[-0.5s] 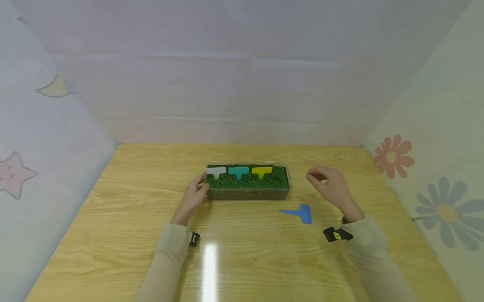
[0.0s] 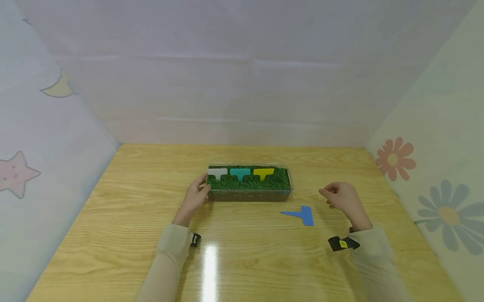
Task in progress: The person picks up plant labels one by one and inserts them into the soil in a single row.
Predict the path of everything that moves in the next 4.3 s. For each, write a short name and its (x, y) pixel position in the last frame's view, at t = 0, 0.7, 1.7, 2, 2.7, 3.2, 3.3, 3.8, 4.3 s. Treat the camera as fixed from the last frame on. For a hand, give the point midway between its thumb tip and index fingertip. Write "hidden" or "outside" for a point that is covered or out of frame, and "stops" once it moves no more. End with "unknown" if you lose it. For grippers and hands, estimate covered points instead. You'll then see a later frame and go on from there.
blue T-shaped plant label: (304, 216) (304, 215) (305, 216) (306, 214) (314, 205) (317, 201) (318, 200) (319, 196) (319, 191)
right hand: (327, 192) (314, 213) (313, 215) (314, 213) (324, 205) (328, 202) (329, 201) (331, 194) (331, 188)

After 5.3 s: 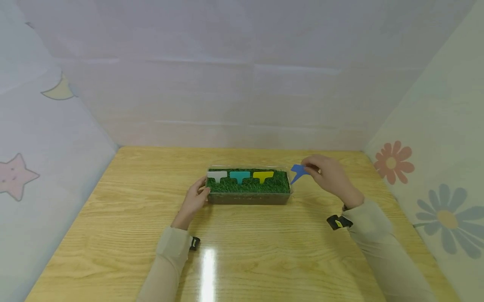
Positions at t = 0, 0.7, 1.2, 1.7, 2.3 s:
blue T-shaped plant label: (299, 171) (289, 171) (283, 173) (282, 176) (281, 176)
right hand: (308, 169) (295, 167) (290, 169) (288, 173) (288, 173)

